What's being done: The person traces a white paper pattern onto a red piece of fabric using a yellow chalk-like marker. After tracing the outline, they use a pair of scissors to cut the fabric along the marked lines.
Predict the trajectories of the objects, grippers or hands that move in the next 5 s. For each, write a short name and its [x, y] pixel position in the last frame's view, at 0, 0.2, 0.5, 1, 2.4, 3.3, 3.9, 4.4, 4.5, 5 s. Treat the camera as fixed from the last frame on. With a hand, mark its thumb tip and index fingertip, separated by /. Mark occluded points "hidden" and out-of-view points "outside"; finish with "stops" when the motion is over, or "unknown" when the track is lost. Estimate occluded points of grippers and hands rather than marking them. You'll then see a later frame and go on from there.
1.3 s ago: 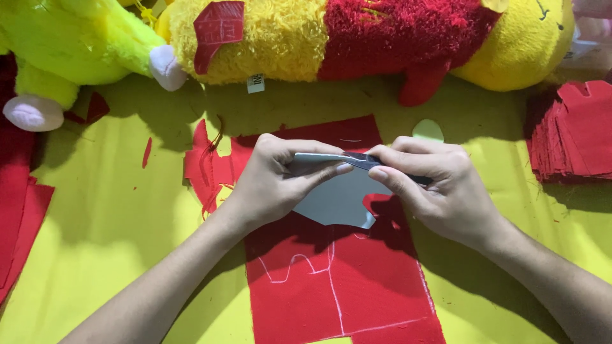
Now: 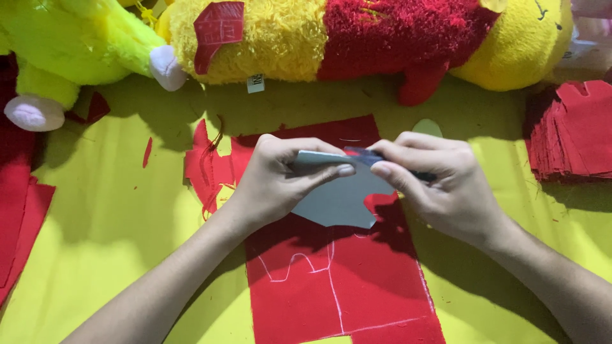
white paper pattern: [337, 190] [337, 185] [335, 181] [334, 173] [338, 183] [342, 189] stops
left hand: [350, 175]/[352, 160] [347, 164]/[343, 163] [346, 158]/[337, 157] [339, 147]/[342, 157] [346, 160]/[350, 167] [349, 169]/[359, 162] stops
right hand: [376, 165]/[366, 151] [381, 160]/[368, 146] [371, 171]/[372, 177] [372, 165]/[377, 177] [374, 165]/[363, 151] [374, 168]/[361, 156] [378, 171]/[364, 161] [374, 170]/[366, 152] stops

